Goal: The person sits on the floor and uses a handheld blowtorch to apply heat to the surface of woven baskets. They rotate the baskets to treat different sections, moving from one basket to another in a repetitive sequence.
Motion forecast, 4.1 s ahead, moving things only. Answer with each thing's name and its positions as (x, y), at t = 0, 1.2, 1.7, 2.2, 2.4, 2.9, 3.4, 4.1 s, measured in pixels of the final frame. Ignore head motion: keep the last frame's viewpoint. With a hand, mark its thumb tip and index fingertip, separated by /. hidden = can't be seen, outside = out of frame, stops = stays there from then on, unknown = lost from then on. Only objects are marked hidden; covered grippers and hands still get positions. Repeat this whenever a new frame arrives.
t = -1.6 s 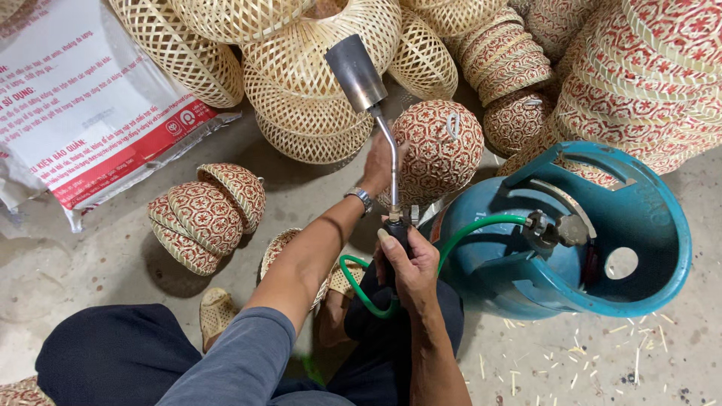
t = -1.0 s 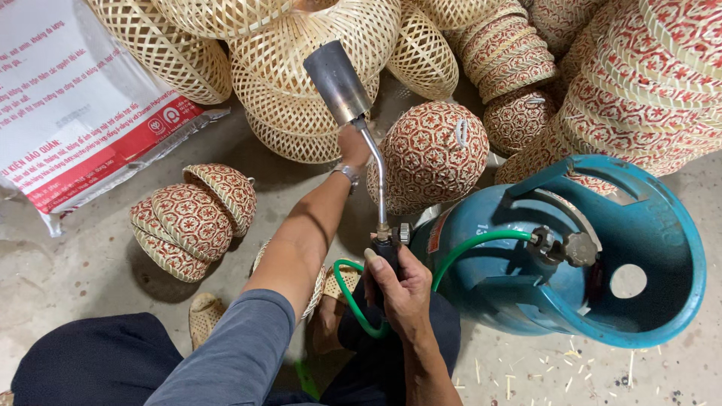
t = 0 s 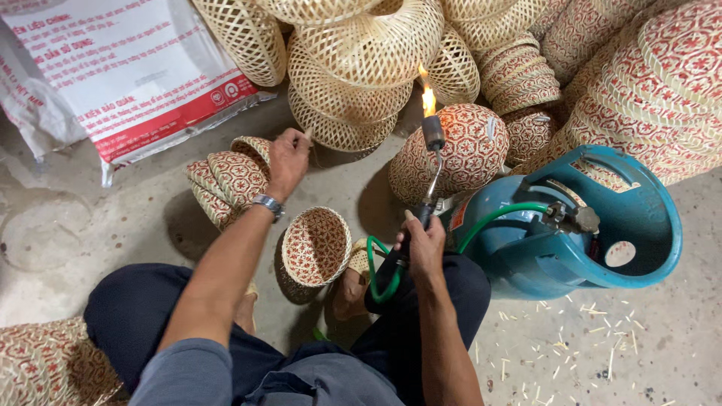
handheld gas blowtorch: (435, 178) (409, 145) (437, 139) (424, 145) (398, 149) (377, 174) (303, 205) (284, 165)
red patterned woven basket: (315, 247) (315, 247) (315, 247) (328, 230) (326, 226) (240, 172) (126, 128) (161, 169)
green gas hose: (380, 298) (322, 260) (382, 287) (381, 291) (387, 292) (387, 306) (382, 317) (364, 296)
left hand: (306, 134)/(305, 141) (167, 183)/(158, 182) (309, 248)/(287, 224) (325, 252)/(331, 257) (318, 249)/(325, 243) (249, 216)/(232, 194) (145, 174)/(124, 156) (160, 202)/(148, 176)
right hand: (409, 215)/(413, 217) (368, 182)/(371, 191) (412, 192)/(410, 197) (397, 206)/(401, 207) (385, 212)/(385, 212) (375, 216)/(378, 225) (324, 244)/(330, 248) (304, 212)/(309, 207)

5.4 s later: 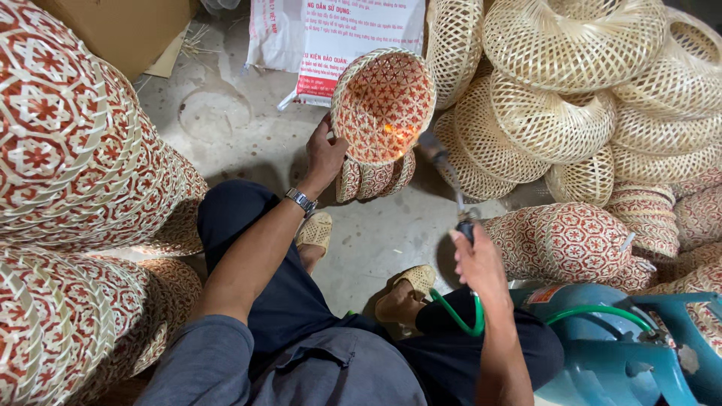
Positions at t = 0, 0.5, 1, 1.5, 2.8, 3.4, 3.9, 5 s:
handheld gas blowtorch: (457, 192) (452, 154) (472, 171) (510, 147) (420, 178) (437, 187) (416, 200) (472, 183)
red patterned woven basket: (384, 106) (392, 136) (382, 116) (415, 180) (390, 102) (366, 89) (352, 94) (356, 104)
green gas hose: (474, 332) (474, 300) (456, 311) (446, 280) (446, 294) (452, 301) (452, 312) (498, 325)
left hand: (343, 137)/(337, 112) (352, 149)/(352, 130) (353, 153)/(340, 132) (383, 189)/(363, 161) (356, 136)/(341, 114) (337, 133)/(326, 118) (321, 133)/(309, 121) (309, 91)/(309, 97)
right hand: (453, 236)/(457, 231) (448, 200)/(452, 195) (459, 220)/(458, 231) (459, 196)/(476, 206) (424, 214)/(435, 209) (440, 229)/(450, 222) (426, 244)/(430, 241) (477, 231)/(477, 243)

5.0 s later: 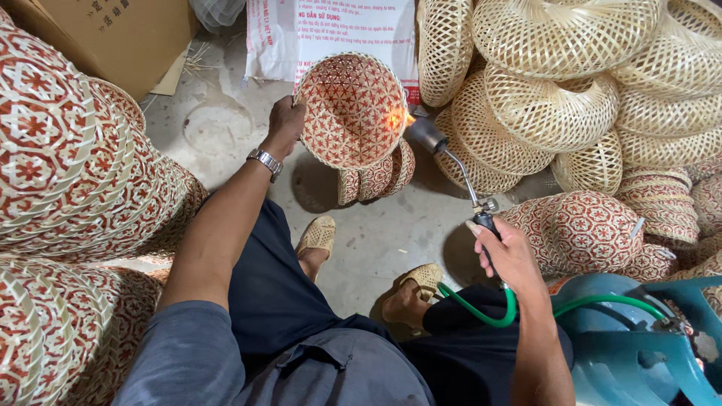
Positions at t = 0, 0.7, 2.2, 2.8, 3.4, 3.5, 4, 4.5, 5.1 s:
handheld gas blowtorch: (467, 180) (468, 190) (463, 189) (464, 196) (427, 203) (435, 189) (448, 199) (487, 188) (594, 200)
red patterned woven basket: (351, 111) (343, 124) (355, 136) (351, 118) (349, 114) (353, 124) (350, 106) (388, 149) (564, 170)
green gas hose: (500, 323) (505, 327) (501, 323) (494, 330) (481, 325) (485, 315) (495, 328) (488, 319) (520, 311)
left hand: (304, 101)/(305, 106) (326, 79)/(337, 66) (319, 110)/(325, 110) (301, 107)/(310, 99) (307, 112)/(312, 110) (316, 114)/(320, 112) (296, 110)/(311, 100) (369, 139)/(372, 133) (527, 149)/(532, 136)
right hand: (474, 229)/(475, 241) (479, 234)/(478, 249) (476, 233)/(474, 244) (473, 243)/(468, 248) (442, 245)/(444, 259) (453, 234)/(447, 238) (465, 242)/(458, 244) (487, 233)/(480, 242) (563, 254)/(560, 233)

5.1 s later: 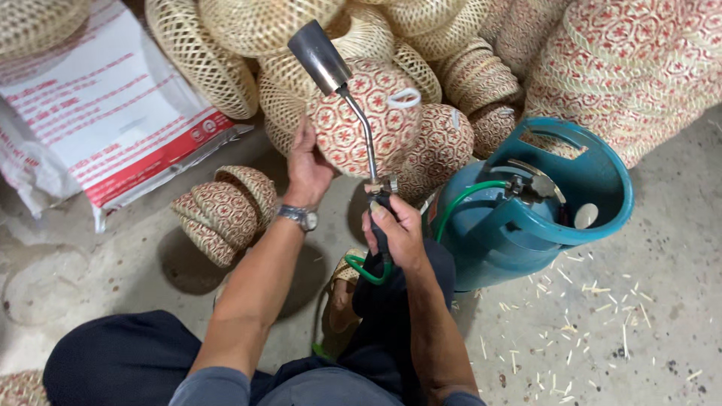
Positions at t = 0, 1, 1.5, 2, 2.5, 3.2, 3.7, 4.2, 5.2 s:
handheld gas blowtorch: (369, 147) (401, 137) (401, 145) (346, 139) (278, 179) (260, 182) (286, 187) (259, 210) (251, 227)
red patterned woven basket: (363, 117) (435, 131) (429, 133) stops
red patterned woven basket: (201, 239) (201, 239) (201, 239) (189, 233) (194, 257) (221, 239) (204, 242) (109, 218) (85, 201)
red patterned woven basket: (210, 227) (210, 227) (210, 227) (210, 227) (208, 233) (239, 223) (250, 301) stops
red patterned woven basket: (227, 212) (227, 212) (227, 212) (227, 212) (210, 213) (90, 285) stops
green gas hose: (377, 281) (393, 262) (386, 269) (342, 282) (321, 295) (308, 286) (339, 239) (355, 283) (356, 294)
left hand: (308, 128)/(310, 111) (445, 157)/(430, 113) (344, 216)/(335, 187) (226, 240)/(188, 239) (212, 230)/(213, 235) (231, 244)/(235, 237) (207, 269)/(205, 253) (16, 222)/(49, 233) outside/(35, 224)
right hand: (377, 208)/(368, 190) (401, 199)/(392, 183) (396, 203)/(390, 186) (348, 213)/(341, 193) (292, 234)/(293, 229) (262, 239)/(282, 226) (285, 228)/(302, 216) (298, 238)/(311, 250) (287, 249)/(300, 259)

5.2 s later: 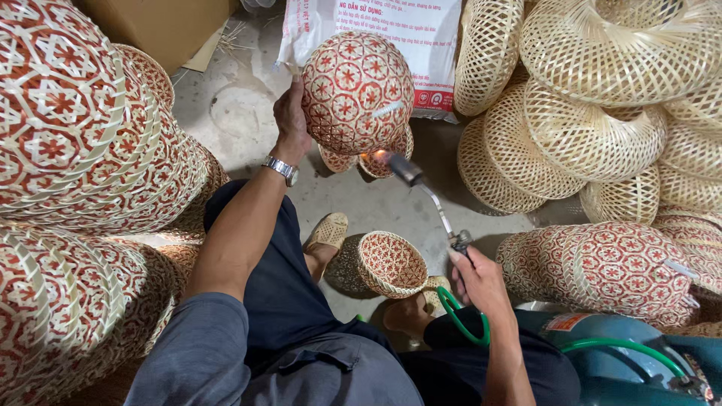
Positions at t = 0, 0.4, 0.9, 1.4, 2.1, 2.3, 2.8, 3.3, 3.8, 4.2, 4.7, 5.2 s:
handheld gas blowtorch: (441, 212) (468, 199) (460, 188) (452, 188) (430, 207) (429, 189) (484, 174) (449, 197) (466, 184) (472, 154) (486, 142) (479, 147)
red patterned woven basket: (357, 92) (365, 118) (366, 130) (356, 116) (356, 99) (358, 104) (359, 116) (359, 105) (351, 106) (383, 124) (409, 147) (417, 205)
green gas hose: (479, 342) (500, 334) (494, 327) (478, 329) (473, 336) (474, 320) (508, 316) (483, 334) (494, 331) (489, 305) (445, 276) (471, 284)
left hand: (294, 78)/(314, 79) (335, 92)/(330, 112) (345, 105)/(337, 118) (320, 99)/(330, 104) (307, 91)/(327, 86) (318, 92)/(331, 105) (301, 93)/(318, 85) (325, 92)/(337, 104) (350, 158)/(357, 162) (373, 177)/(372, 179) (409, 208)/(415, 201) (391, 173)/(384, 145)
right hand: (453, 254)/(453, 269) (481, 242)/(475, 254) (470, 230)/(467, 245) (460, 234)/(455, 244) (445, 249)/(444, 267) (442, 233)/(443, 250) (495, 216)/(489, 230) (460, 243)/(456, 257) (473, 231)/(469, 239) (472, 195)/(471, 208) (448, 188)/(462, 198) (460, 202)/(474, 206)

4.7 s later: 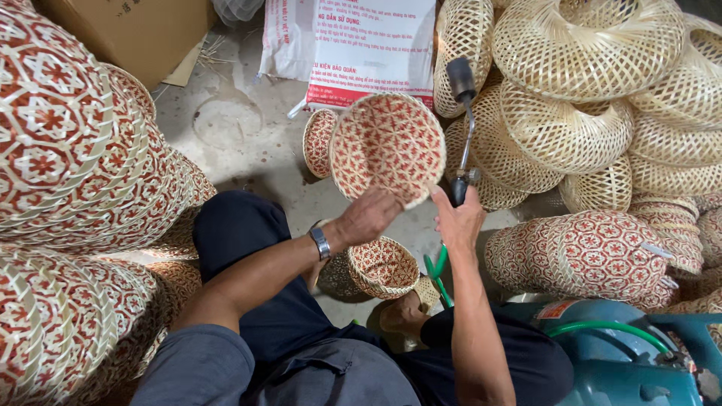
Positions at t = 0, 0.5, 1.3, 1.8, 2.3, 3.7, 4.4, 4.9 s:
handheld gas blowtorch: (467, 141) (461, 146) (425, 185) (418, 189) (418, 201) (442, 186) (420, 177) (443, 211)
red patterned woven basket: (387, 150) (397, 209) (393, 143) (375, 114) (356, 102) (382, 149) (398, 155) (367, 139)
green gas hose: (437, 274) (462, 280) (447, 295) (444, 296) (443, 309) (467, 321) (458, 311) (486, 349)
left hand: (397, 210)/(403, 202) (378, 176)/(370, 149) (353, 166)/(349, 156) (345, 155)/(334, 142) (333, 154)/(314, 126) (343, 152)/(339, 162) (354, 159)/(353, 157) (353, 169)/(336, 139)
right hand: (434, 188)/(448, 196) (446, 201)/(460, 203) (426, 230)/(436, 225) (424, 233)/(430, 222) (421, 248)/(426, 239) (442, 233)/(445, 231) (427, 225)/(427, 222) (452, 260)/(453, 267)

